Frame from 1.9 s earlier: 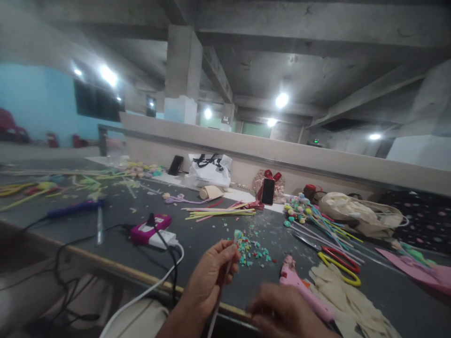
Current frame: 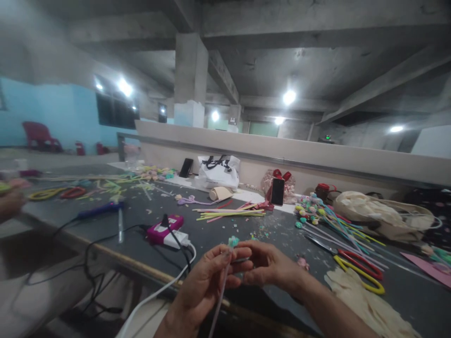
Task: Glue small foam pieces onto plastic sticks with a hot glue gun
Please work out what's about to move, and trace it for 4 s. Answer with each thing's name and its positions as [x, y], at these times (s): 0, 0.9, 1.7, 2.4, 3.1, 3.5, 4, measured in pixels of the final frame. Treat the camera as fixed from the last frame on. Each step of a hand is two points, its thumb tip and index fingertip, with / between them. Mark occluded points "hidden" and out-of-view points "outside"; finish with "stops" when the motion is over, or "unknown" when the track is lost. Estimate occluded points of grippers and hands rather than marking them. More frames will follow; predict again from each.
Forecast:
pale pink plastic stick with teal foam tip: [224, 280] [249, 266] [251, 269] [256, 285] [237, 281] [234, 277] [236, 280]
pink hot glue gun: [303, 265] [303, 265] [303, 265] [303, 274] [304, 281] [306, 281] [355, 270]
left hand: [233, 254]/[234, 255] [252, 266]/[249, 268] [254, 271]/[251, 276] [258, 280]/[250, 299] [248, 262]/[246, 269] [244, 259]/[245, 263] [247, 263]/[245, 265]
right hand: [247, 281]/[236, 254] [255, 272]/[252, 250] [255, 272]/[252, 265] [259, 289]/[253, 268] [312, 284]/[309, 282] [313, 293]/[308, 281] [355, 287]/[352, 266]

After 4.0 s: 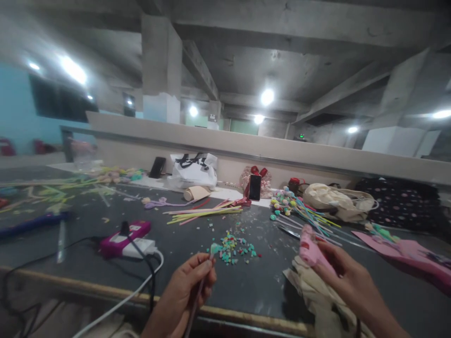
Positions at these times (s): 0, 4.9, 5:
pink hot glue gun: [314, 253] [215, 301] [220, 299]
left hand: [215, 264]/[213, 266] [211, 262]/[210, 280] [211, 261]/[211, 279]
right hand: [313, 268]/[312, 250] [222, 267]/[213, 269] [214, 266]/[210, 277]

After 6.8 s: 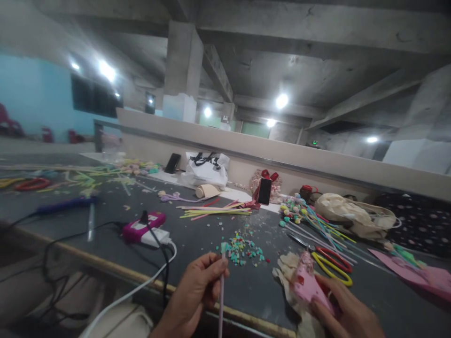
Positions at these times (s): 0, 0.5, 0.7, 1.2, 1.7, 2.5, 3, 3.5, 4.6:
pale pink plastic stick with teal foam tip: [222, 286] [223, 290] [225, 289] [223, 289] [229, 289] [240, 275] [243, 266] [244, 273] [247, 290]
pink hot glue gun: [310, 286] [306, 284] [324, 296] stops
left hand: [227, 258]/[226, 275] [227, 261]/[227, 270] [228, 261]/[227, 273] [228, 264]/[227, 279] [234, 266]/[233, 276] [243, 275]/[244, 274] [246, 282]/[247, 280] [247, 274]/[250, 272] [252, 260]/[250, 281]
right hand: [318, 302]/[315, 282] [317, 297]/[315, 282] [308, 279]/[300, 271] [266, 256]/[263, 259] [266, 253]/[264, 258] [260, 259]/[255, 266] unknown

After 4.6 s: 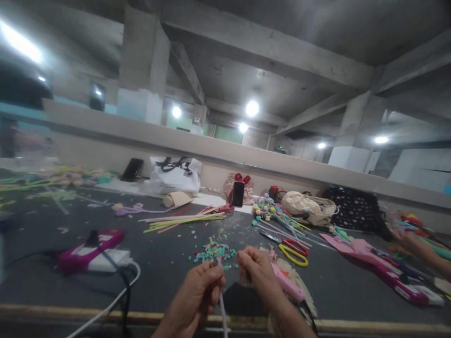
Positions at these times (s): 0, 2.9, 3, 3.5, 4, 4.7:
pale pink plastic stick with teal foam tip: [221, 293] [229, 300] [231, 307] [228, 312] [227, 309] [225, 312]
left hand: [225, 262]/[224, 284] [238, 285]/[231, 303] [237, 280]/[232, 300] [234, 281]/[233, 303] [234, 283]/[232, 303] [234, 286]/[231, 302]
right hand: [239, 254]/[239, 270] [238, 290]/[236, 292] [241, 280]/[237, 284] [239, 287]/[238, 285] [235, 283]/[238, 294] [240, 279]/[241, 289]

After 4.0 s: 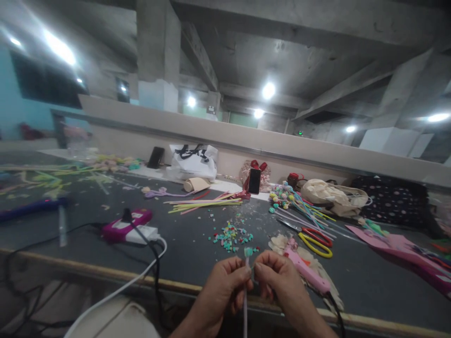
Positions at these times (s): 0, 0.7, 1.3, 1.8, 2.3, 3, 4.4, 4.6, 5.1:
pale pink plastic stick with teal foam tip: [246, 288] [243, 290] [246, 286] [252, 276] stops
left hand: [252, 265]/[251, 283] [253, 268]/[249, 282] [254, 275]/[249, 282] [252, 279]/[251, 286] [250, 280]/[254, 287] [250, 278]/[253, 285] [246, 277]/[251, 289] stops
right hand: [253, 265]/[257, 276] [259, 262]/[259, 272] [259, 271]/[260, 281] [260, 270]/[260, 279] [260, 270]/[260, 278] [269, 263]/[267, 275] [264, 279]/[260, 273] [261, 278]/[256, 275] [262, 277]/[258, 281]

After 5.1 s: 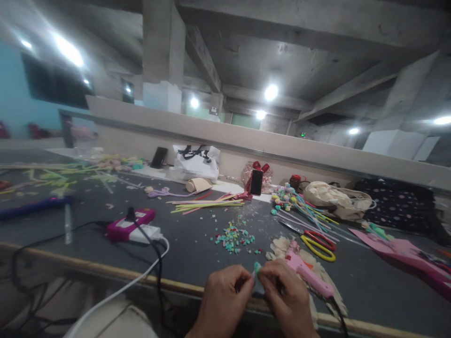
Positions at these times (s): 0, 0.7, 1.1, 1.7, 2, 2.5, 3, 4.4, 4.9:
pale pink plastic stick with teal foam tip: [254, 276] [251, 274] [239, 284] [240, 281] [239, 283] [239, 286] [239, 287] [247, 267] [264, 255]
pink hot glue gun: [308, 273] [308, 273] [308, 273] [308, 273] [308, 273] [308, 273] [308, 273] [300, 265] hidden
left hand: [248, 279]/[253, 292] [249, 274]/[251, 286] [246, 267]/[240, 274] [246, 268]/[243, 268] [246, 271]/[243, 270] [241, 274]/[241, 276] [241, 275]/[242, 274] [250, 271]/[239, 279] unknown
right hand: [264, 279]/[261, 283] [268, 280]/[262, 273] [249, 287]/[245, 292] [238, 285]/[240, 298] [238, 287]/[240, 299] [238, 288]/[238, 298] [238, 289]/[237, 298] [305, 275]/[300, 263] unknown

